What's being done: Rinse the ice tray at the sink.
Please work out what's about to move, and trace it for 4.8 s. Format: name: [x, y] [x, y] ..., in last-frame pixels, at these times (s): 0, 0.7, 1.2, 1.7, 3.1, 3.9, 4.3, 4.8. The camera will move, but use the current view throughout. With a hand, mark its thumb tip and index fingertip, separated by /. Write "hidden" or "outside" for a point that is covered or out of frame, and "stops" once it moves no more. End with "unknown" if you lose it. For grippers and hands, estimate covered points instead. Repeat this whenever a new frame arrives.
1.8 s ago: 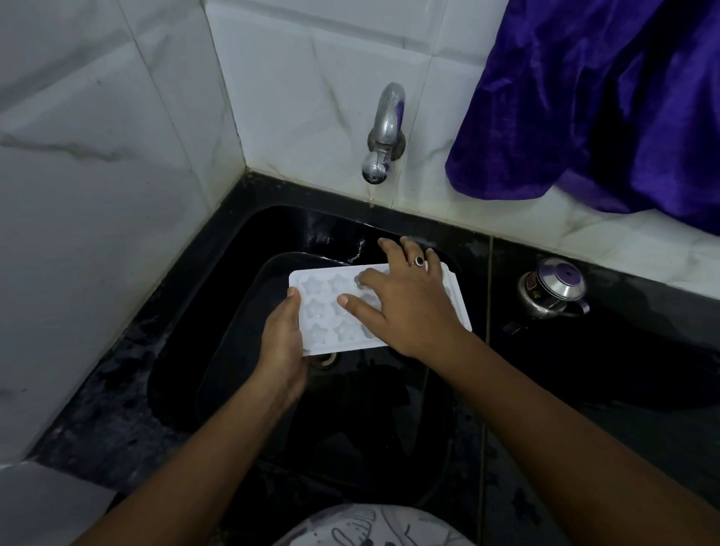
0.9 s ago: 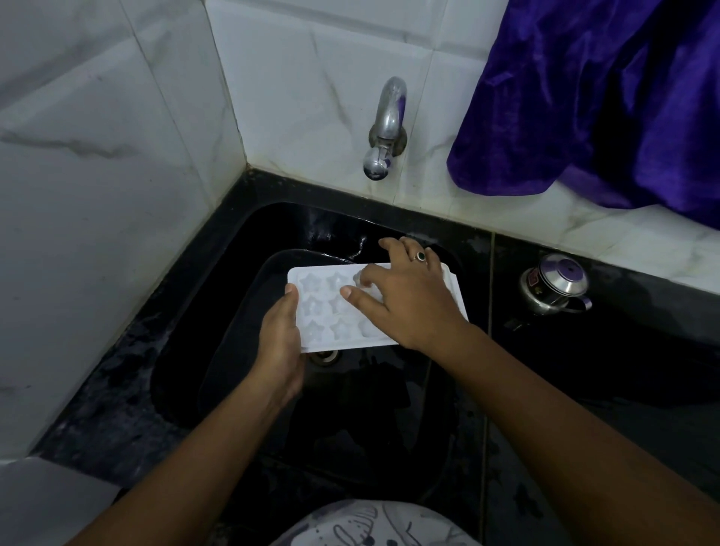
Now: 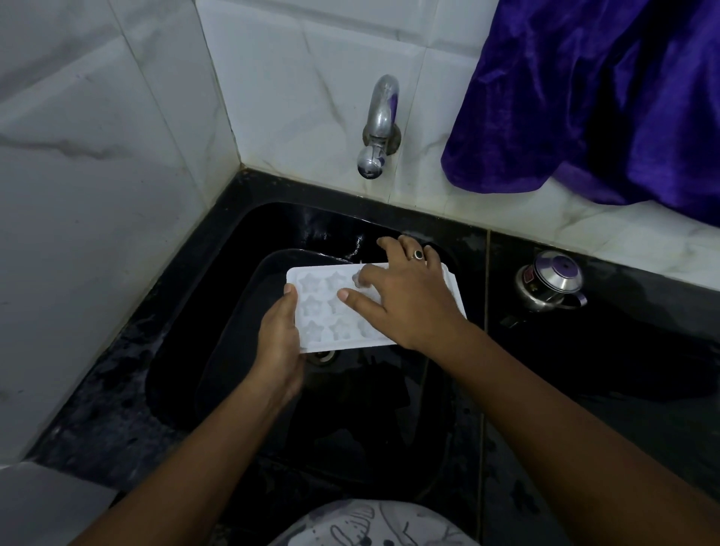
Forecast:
white ice cube tray: [374, 307] [383, 306] [382, 311] [373, 300] [362, 323] [343, 316] [347, 307] [362, 296]
left hand: [289, 285]/[321, 291] [295, 285]/[328, 292] [295, 286]/[330, 294] [287, 281]/[320, 286] [269, 287]/[306, 298] [256, 277]/[293, 289] [263, 267]/[298, 280] [279, 257]/[313, 269]
right hand: [344, 291]/[356, 283] [323, 302]/[337, 286] [325, 298]/[340, 294] [319, 299]/[326, 290] [296, 316]/[321, 294] [271, 302]/[294, 293] [283, 298]/[306, 281] [311, 284]/[322, 263]

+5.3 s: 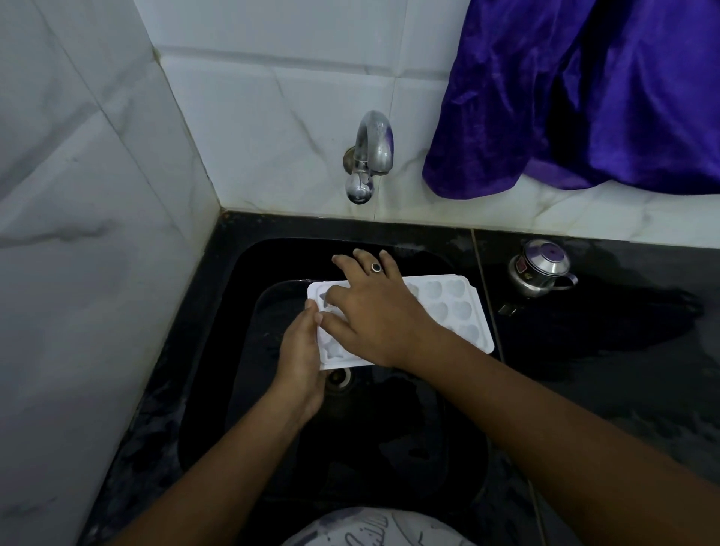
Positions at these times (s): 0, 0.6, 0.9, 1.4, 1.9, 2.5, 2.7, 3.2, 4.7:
white ice cube tray: [398, 320] [389, 316] [388, 316] [392, 318] [385, 317] [388, 317] [388, 320] [386, 321] [378, 314]
left hand: [314, 303]/[346, 311] [307, 296]/[340, 303] [306, 296]/[337, 301] [310, 300]/[342, 307] [304, 300]/[337, 306] [307, 302]/[339, 307] [308, 303]/[335, 305] [305, 305]/[335, 310] [296, 303]/[327, 304]
right hand: [319, 311]/[326, 299] [331, 299]/[321, 294] [325, 303]/[324, 292] [324, 295]/[323, 304] [324, 303]/[317, 297] [322, 308]/[321, 298] [323, 310]/[328, 300] [322, 313]/[319, 304] [313, 331]/[314, 323]

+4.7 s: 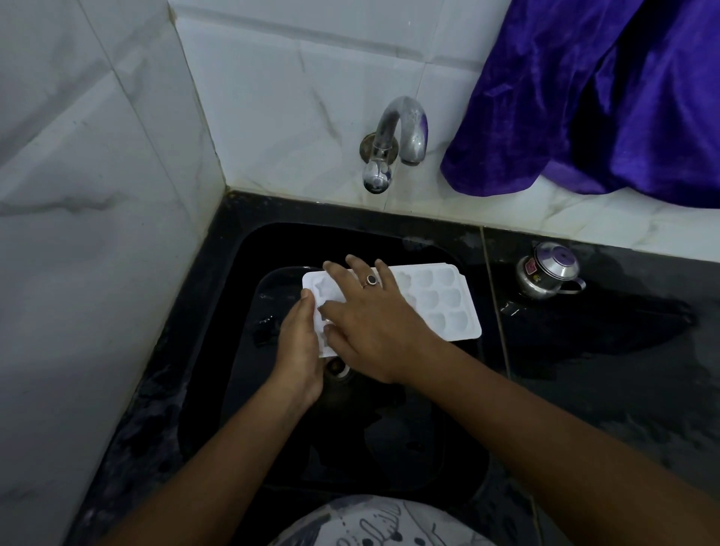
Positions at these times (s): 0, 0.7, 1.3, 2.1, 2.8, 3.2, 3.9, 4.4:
white ice cube tray: [390, 308] [388, 305] [381, 305] [374, 301] [381, 305] [376, 303] [386, 307] [404, 319]
left hand: [308, 292]/[338, 295] [308, 289]/[337, 294] [302, 288]/[332, 295] [292, 286]/[324, 290] [298, 289]/[330, 293] [292, 288]/[324, 292] [293, 294]/[329, 296] [312, 309]/[349, 310]
right hand: [327, 322]/[326, 314] [326, 313]/[328, 308] [327, 317]/[320, 306] [333, 323]/[323, 301] [334, 322]/[344, 308] [330, 325]/[338, 308] [338, 334]/[345, 312] [372, 348]/[366, 326]

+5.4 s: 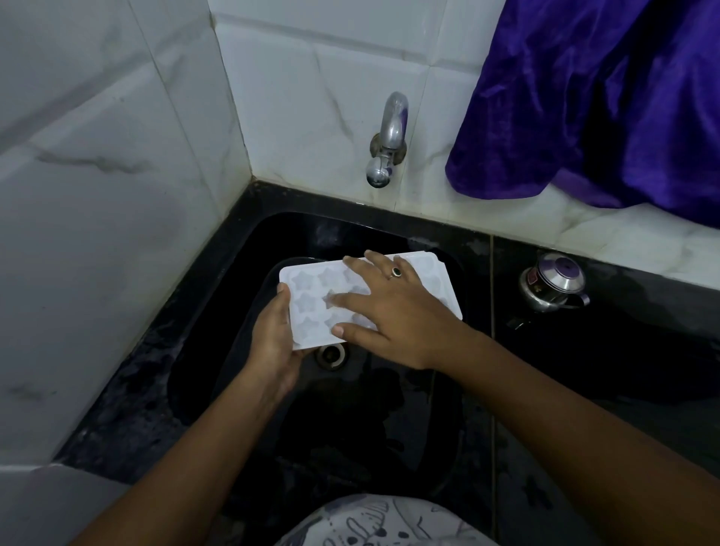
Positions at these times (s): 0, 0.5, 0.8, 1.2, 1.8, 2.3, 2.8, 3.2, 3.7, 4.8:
right hand: [339, 323]/[335, 298] [346, 320]/[353, 302] [347, 312]/[355, 300] [350, 313]/[354, 300] [344, 320]/[353, 302] [350, 312]/[355, 298] [343, 315]/[350, 295] [348, 315]/[352, 296] [367, 308]/[370, 291] [364, 308]/[370, 295]

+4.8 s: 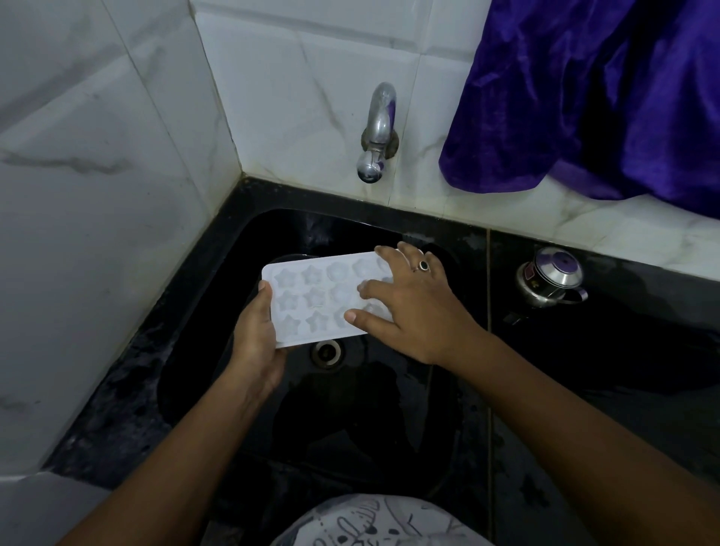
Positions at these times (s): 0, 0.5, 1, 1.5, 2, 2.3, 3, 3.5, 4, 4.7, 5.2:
right hand: [353, 310]/[362, 295] [354, 300]/[362, 290] [355, 308]/[363, 295] [354, 304]/[362, 292] [354, 308]/[362, 295] [353, 313]/[359, 299] [374, 302]/[380, 291] [367, 300]/[379, 290] [372, 301]/[378, 288] stops

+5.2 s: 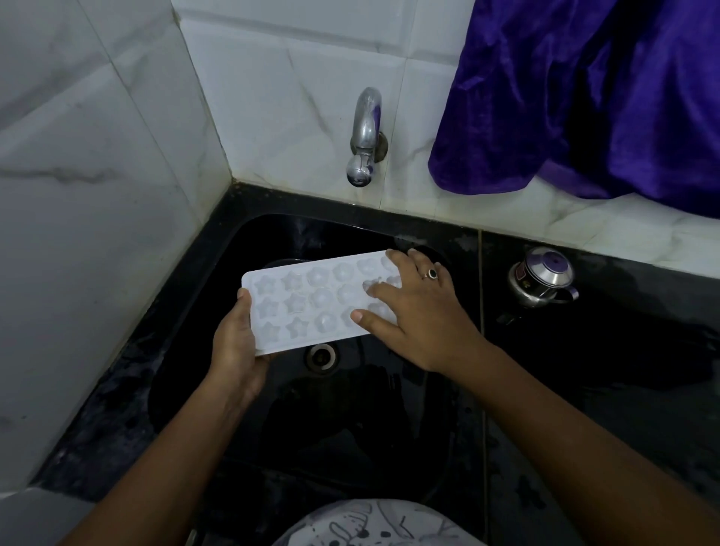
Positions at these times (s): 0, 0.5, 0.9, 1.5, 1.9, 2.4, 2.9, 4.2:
white ice cube tray: [332, 299] [335, 305] [332, 302] [326, 304] [308, 303] [286, 303] [290, 295] [301, 287]
left hand: [246, 289]/[279, 292] [248, 292]/[280, 295] [247, 292]/[279, 294] [239, 294]/[271, 298] [214, 289]/[249, 293] [195, 281]/[228, 287] [202, 272]/[235, 278] [219, 261]/[250, 268]
right hand: [361, 310]/[366, 291] [386, 304]/[394, 290] [378, 302]/[389, 287] [375, 303]/[385, 287] [349, 306]/[366, 289] [329, 308]/[349, 290] [323, 305]/[351, 288] [343, 315]/[361, 303]

